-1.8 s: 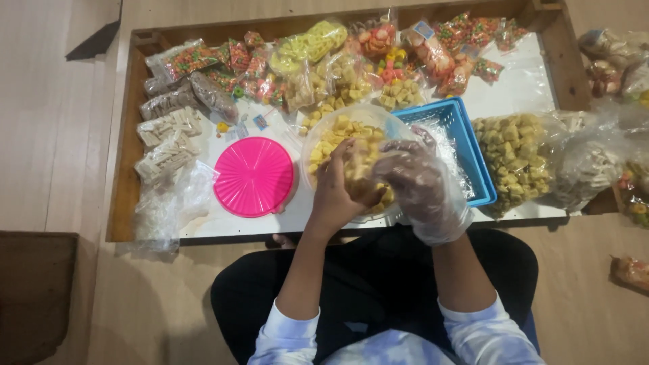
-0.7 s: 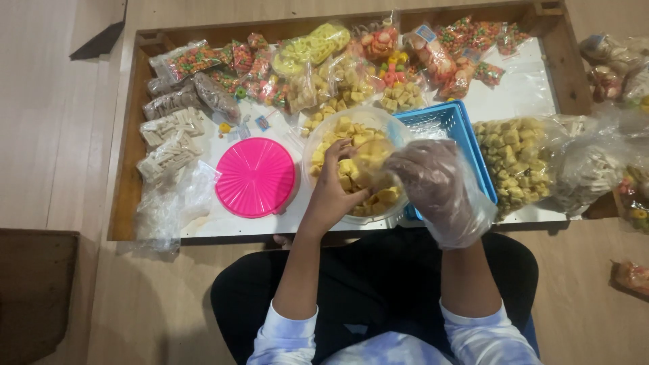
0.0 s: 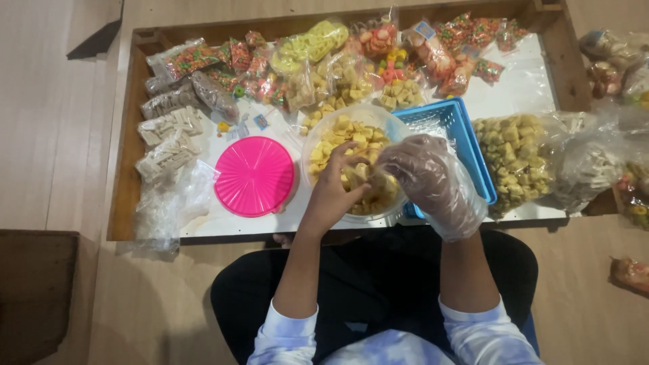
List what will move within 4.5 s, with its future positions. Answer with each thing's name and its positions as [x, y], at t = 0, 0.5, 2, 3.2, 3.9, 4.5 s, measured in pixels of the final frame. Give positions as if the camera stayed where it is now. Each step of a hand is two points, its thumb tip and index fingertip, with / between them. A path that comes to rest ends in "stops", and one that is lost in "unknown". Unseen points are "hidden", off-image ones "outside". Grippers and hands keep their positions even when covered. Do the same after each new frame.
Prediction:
clear plastic bag of yellow snack cubes: [369, 180] [364, 171] [331, 172] [350, 171] [361, 172] [365, 175]
left hand: [368, 192]/[357, 144] [379, 190]/[344, 138] [354, 172]/[331, 150] [374, 187]/[350, 146] [379, 189]/[345, 145] [374, 195]/[349, 143]
right hand: [382, 158]/[382, 160] [382, 153]/[378, 166] [385, 142]/[378, 143] [367, 174]/[355, 128] [373, 164]/[377, 164] [380, 162]/[381, 176]

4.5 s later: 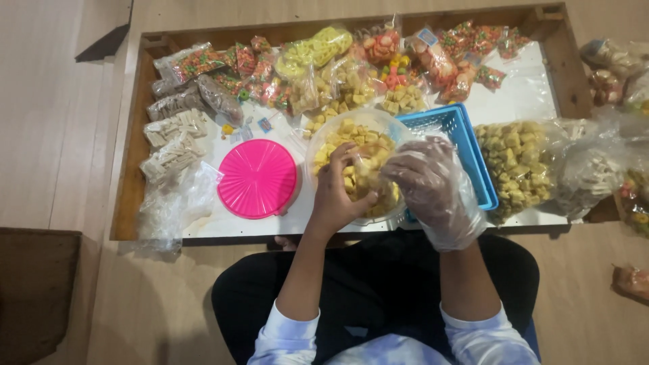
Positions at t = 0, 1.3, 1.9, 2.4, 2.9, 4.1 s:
clear plastic bag of yellow snack cubes: [368, 178] [367, 178] [338, 165] [339, 164] [345, 165] [363, 172]
left hand: [377, 198]/[353, 146] [385, 199]/[356, 142] [362, 171]/[316, 142] [359, 167]/[315, 143] [365, 170]/[324, 142] [381, 182]/[343, 143]
right hand: [383, 165]/[384, 179] [381, 172]/[380, 178] [371, 164]/[373, 167] [367, 165]/[375, 176] [365, 167]/[366, 166] [389, 154]/[390, 161]

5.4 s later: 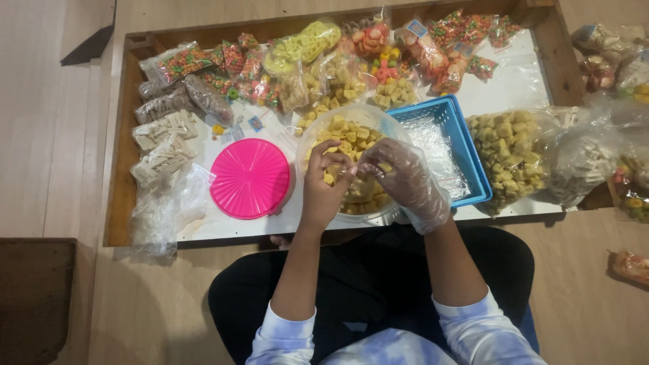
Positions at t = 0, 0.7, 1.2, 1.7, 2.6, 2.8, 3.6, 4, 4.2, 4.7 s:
clear plastic bag of yellow snack cubes: [356, 182] [360, 183] [360, 183] [360, 183] [357, 184] [357, 184] [357, 184] [355, 183] [364, 172] [347, 163]
left hand: [353, 168]/[339, 142] [353, 170]/[342, 148] [353, 168]/[342, 149] [355, 169]/[342, 150] [354, 168]/[338, 148] [354, 170]/[339, 148] [353, 170]/[336, 143] [352, 169]/[327, 143] [375, 191]/[349, 149] [335, 183]/[327, 149]
right hand: [359, 163]/[364, 159] [372, 165]/[371, 161] [372, 163]/[371, 165] [372, 164]/[371, 166] [359, 167]/[363, 163] [357, 169]/[362, 164] [358, 167]/[364, 164] [357, 163]/[361, 158] [383, 148]/[383, 146] [359, 163]/[363, 143]

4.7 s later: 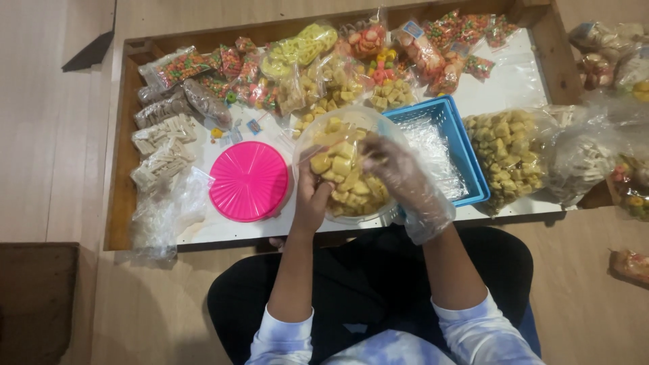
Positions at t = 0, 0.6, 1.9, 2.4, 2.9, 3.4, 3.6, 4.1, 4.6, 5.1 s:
clear plastic bag of yellow snack cubes: [343, 164] [350, 178] [355, 186] [361, 181] [360, 176] [350, 180] [355, 180] [359, 180] [396, 77] [357, 87]
left hand: [331, 185]/[323, 151] [344, 178]/[337, 158] [337, 178]/[337, 175] [379, 195]/[349, 152] [360, 181]/[350, 156] [330, 167]/[330, 164] [340, 168]/[343, 164] [345, 172]/[340, 166] [366, 174]/[362, 168] [367, 174]/[360, 168]
right hand: [353, 165]/[358, 145] [349, 165]/[357, 155] [359, 164]/[357, 166] [375, 156]/[377, 161] [376, 151]/[375, 157] [354, 163]/[354, 153] [365, 148]/[359, 147] [364, 158]/[362, 154] [421, 58]/[423, 57] [375, 78]/[375, 76]

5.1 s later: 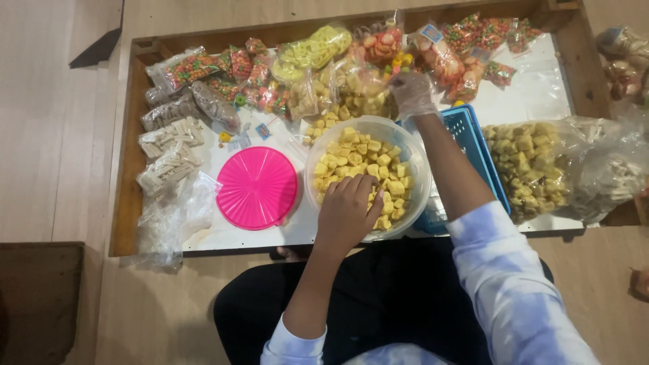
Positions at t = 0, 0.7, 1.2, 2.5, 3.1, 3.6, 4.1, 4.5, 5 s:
clear plastic bag: hidden hidden hidden [457, 178] [422, 218] [383, 203] [373, 194] [372, 195] [387, 187]
left hand: [384, 194]/[376, 186] [380, 192]/[375, 186] [382, 194]/[377, 189] [392, 204]/[387, 198] [381, 200]/[379, 165] [350, 183]/[359, 185] [330, 169]/[328, 170] [325, 171]/[325, 168] [393, 209]/[394, 155]
right hand: [390, 84]/[390, 82] [453, 104]/[454, 88] [445, 194]/[442, 170] [475, 155]/[474, 155] [442, 199]/[434, 194] [417, 178]/[424, 176] [416, 173]/[419, 171] [418, 175]/[419, 172] [387, 168]/[396, 157]

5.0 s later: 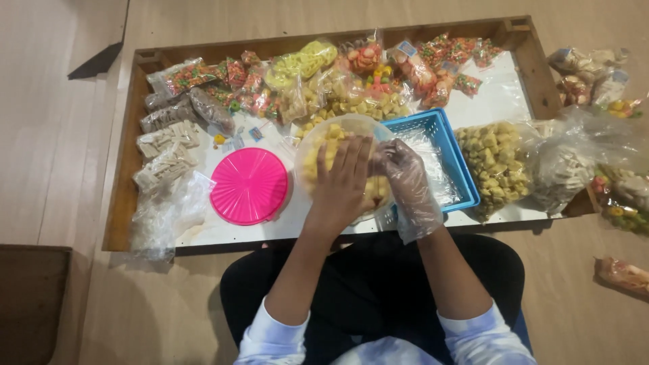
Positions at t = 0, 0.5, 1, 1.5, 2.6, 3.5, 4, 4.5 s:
clear plastic bag: [365, 170] [345, 172] [354, 176] [337, 168] [337, 166] [315, 168] [345, 173] [316, 166]
left hand: [372, 191]/[369, 139] [364, 175]/[343, 143] [340, 182]/[353, 152] [362, 174]/[334, 147] [349, 171]/[329, 142] [339, 173]/[318, 138] [367, 187]/[345, 147] [339, 162]/[319, 141]
right hand: [365, 154]/[373, 146] [343, 182]/[352, 172] [355, 183]/[359, 185] [365, 177]/[361, 159] [363, 147]/[358, 147] [339, 192]/[349, 183] [349, 166]/[353, 149] [360, 190]/[356, 174]

